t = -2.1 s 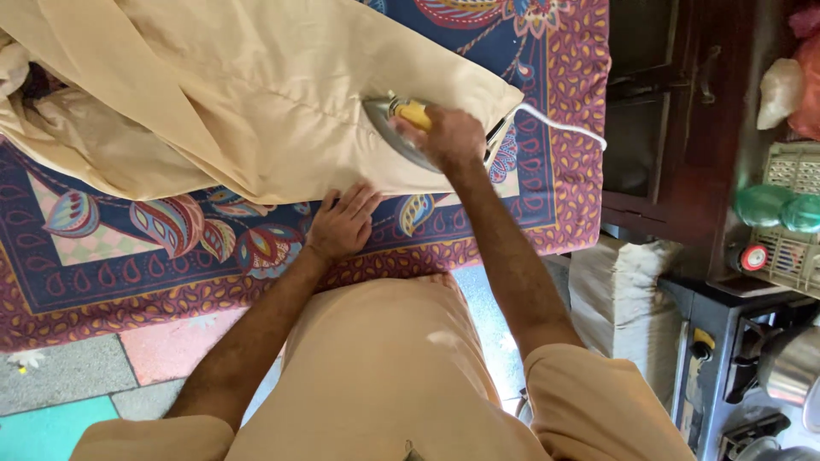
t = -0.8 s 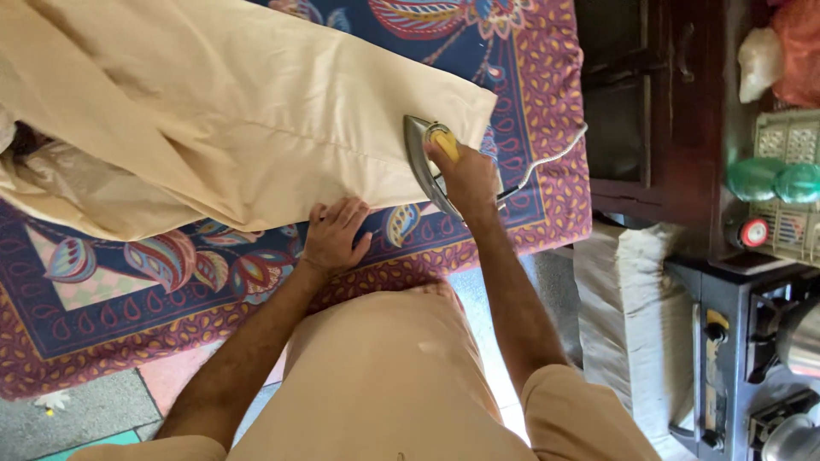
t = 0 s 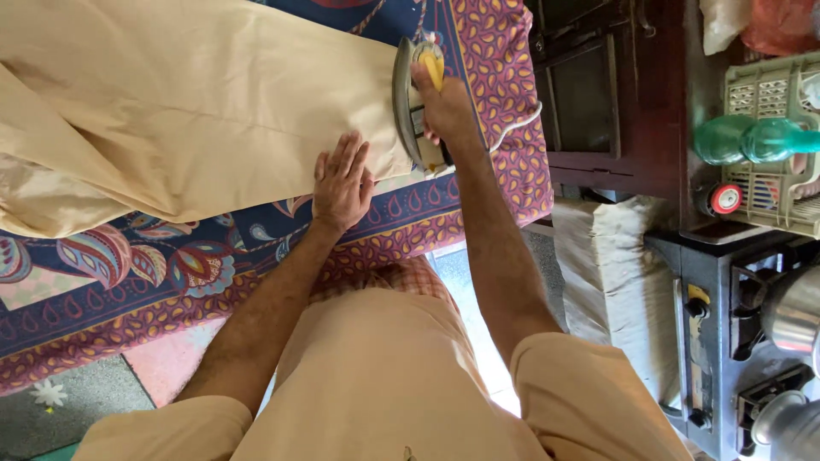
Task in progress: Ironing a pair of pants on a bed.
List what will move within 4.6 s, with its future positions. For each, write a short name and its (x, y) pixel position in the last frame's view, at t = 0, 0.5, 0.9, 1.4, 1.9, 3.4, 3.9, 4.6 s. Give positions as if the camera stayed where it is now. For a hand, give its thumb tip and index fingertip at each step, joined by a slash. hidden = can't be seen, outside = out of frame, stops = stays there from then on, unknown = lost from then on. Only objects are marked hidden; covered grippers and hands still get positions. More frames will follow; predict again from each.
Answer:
steel iron with yellow handle: (422, 102) (433, 155) (456, 67) outside outside (543, 37) stops
beige pants: (186, 109) (186, 109) (186, 109) (186, 109) (186, 109) (121, 89) (74, 129) (116, 108)
left hand: (371, 177)/(364, 141) (370, 168)/(372, 138) (394, 154)/(394, 121) (406, 162)/(396, 121) (414, 172)/(396, 117) (358, 182)/(360, 168) (332, 232)/(334, 222) (308, 227)/(297, 212)
right hand: (418, 66)/(425, 108) (415, 136)/(427, 162) (436, 57)/(451, 87) outside outside (427, 151)/(425, 123) (368, 243)/(399, 198) (558, 202)/(569, 186)

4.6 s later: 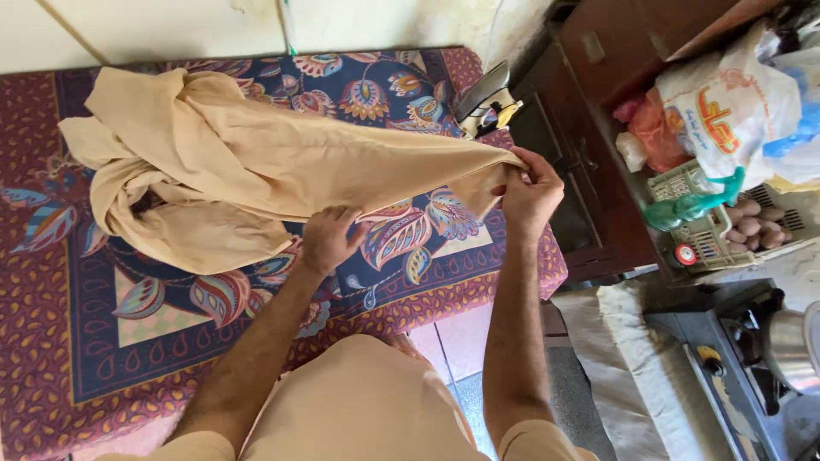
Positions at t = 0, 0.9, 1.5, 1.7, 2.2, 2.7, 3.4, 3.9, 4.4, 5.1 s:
beige pants: (256, 164) (255, 179) (260, 190) (256, 189) (282, 148) (275, 157) (264, 185) (262, 196) (268, 196) (295, 162)
left hand: (363, 224)/(358, 210) (335, 165)/(327, 146) (367, 218)/(365, 207) (373, 216)/(370, 208) (293, 81)/(286, 86) (295, 133)/(289, 120) (311, 132)/(300, 129) (300, 153)/(295, 147) (300, 181)/(292, 168) (298, 165)/(292, 158)
right hand: (511, 161)/(513, 149) (611, 153)/(616, 155) (601, 155)/(609, 148) (602, 155)/(608, 148) (580, 164)/(583, 155) (638, 138)/(642, 129) (477, 208)/(477, 182) (388, 208)/(383, 191) (489, 131)/(489, 130) (588, 91)/(590, 85)

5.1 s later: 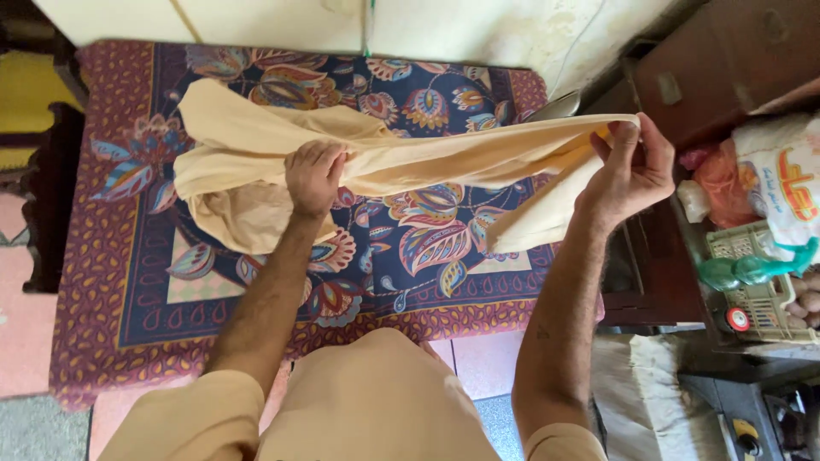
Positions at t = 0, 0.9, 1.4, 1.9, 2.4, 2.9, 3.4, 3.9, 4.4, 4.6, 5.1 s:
beige pants: (340, 156) (286, 123) (239, 114) (244, 135) (239, 35) (307, 175) (314, 183) (317, 178) (351, 184) (359, 187) (360, 198)
left hand: (344, 156)/(340, 148) outside outside outside (111, 78)/(94, 71) (291, 265)/(291, 260) (310, 267)/(300, 266) (460, 266)/(460, 257) (500, 258)/(500, 241) (508, 255)/(507, 245) (499, 270)/(500, 261)
right hand: (632, 123)/(634, 118) (556, 75)/(561, 65) (514, 41)/(521, 32) (460, 51)/(460, 44) (524, 12)/outside (501, 236)/(499, 231) (484, 254)/(482, 248) (488, 242)/(503, 238) (514, 251)/(510, 248) (512, 240)/(502, 239) (514, 253)/(518, 249)

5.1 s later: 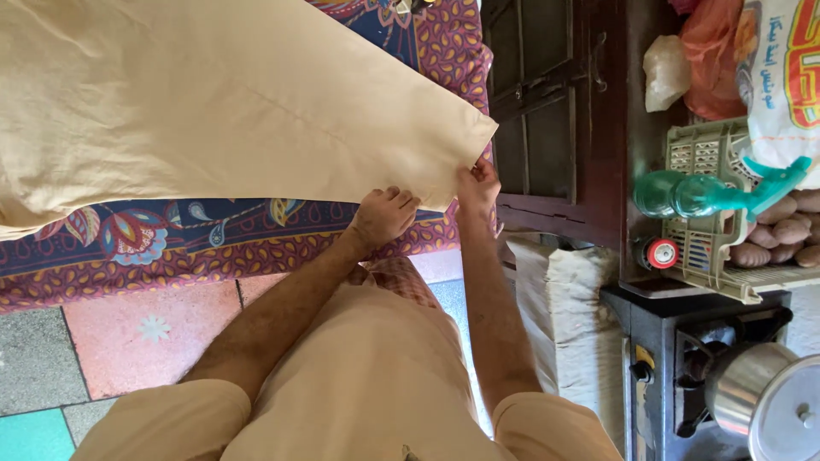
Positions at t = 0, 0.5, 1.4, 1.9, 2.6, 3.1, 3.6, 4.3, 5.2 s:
beige pants: (211, 109) (208, 123) (208, 123) (208, 123) (208, 123) (208, 123) (106, 78) (120, 68) (177, 90)
left hand: (414, 211)/(416, 199) (410, 219)/(413, 186) (368, 216)/(361, 176) (323, 221)/(297, 189) (298, 195)/(278, 164) (256, 129)/(253, 98) (239, 8)/outside (289, 101)/(296, 70) (364, 201)/(380, 158)
right hand: (459, 164)/(467, 156) (447, 166)/(459, 138) (420, 162)/(453, 126) (350, 186)/(340, 153) (306, 187)/(290, 162) (361, 96)/(375, 58) (380, 84)/(393, 56) (431, 108)/(470, 79) (447, 155)/(470, 158)

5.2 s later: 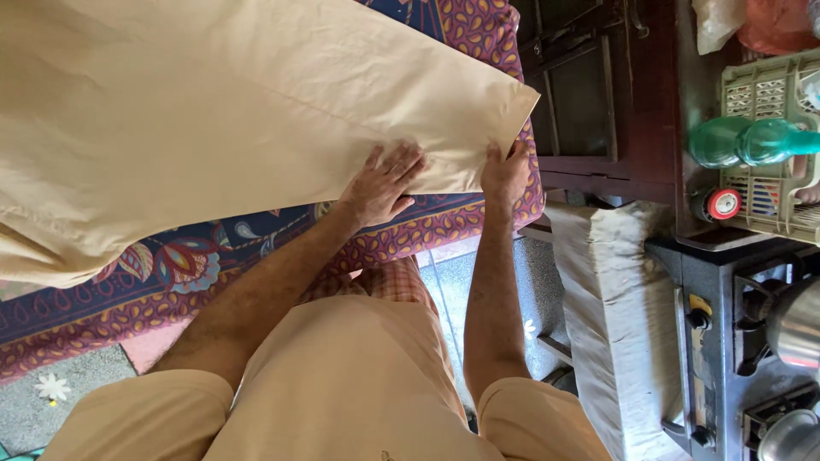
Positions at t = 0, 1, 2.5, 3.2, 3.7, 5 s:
left hand: (411, 202)/(425, 158) (415, 198)/(426, 170) (408, 184)/(375, 144) (437, 240)/(441, 200) (400, 216)/(382, 175) (242, 243)/(212, 214)
right hand: (488, 146)/(510, 146) (465, 153)/(492, 124) (401, 118)/(411, 68) (439, 168)/(452, 126) (379, 184)/(379, 142) (310, 224)/(309, 173)

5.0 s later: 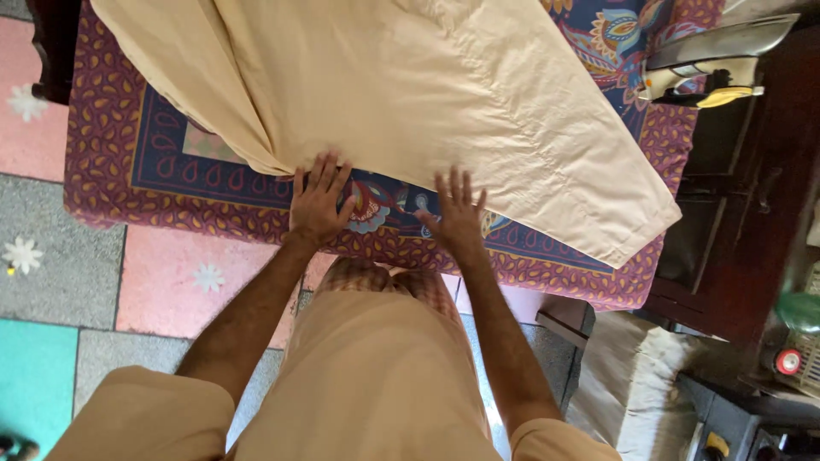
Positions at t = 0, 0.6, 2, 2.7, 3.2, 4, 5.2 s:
beige pants: (378, 90) (378, 90) (400, 71) (409, 85) (383, 91) (374, 94) (386, 102)
left hand: (353, 198)/(347, 160) (360, 212)/(351, 172) (194, 104)/(194, 89) (207, 60)/outside (139, 129)/(176, 142) (169, 44)/(187, 57) (311, 28)/(317, 36)
right hand: (417, 212)/(441, 171) (389, 237)/(411, 193) (177, 130)/(241, 81) (291, 141)/(287, 131) (286, 172)/(293, 155) (301, 160)/(294, 163) (411, 7)/(416, 6)

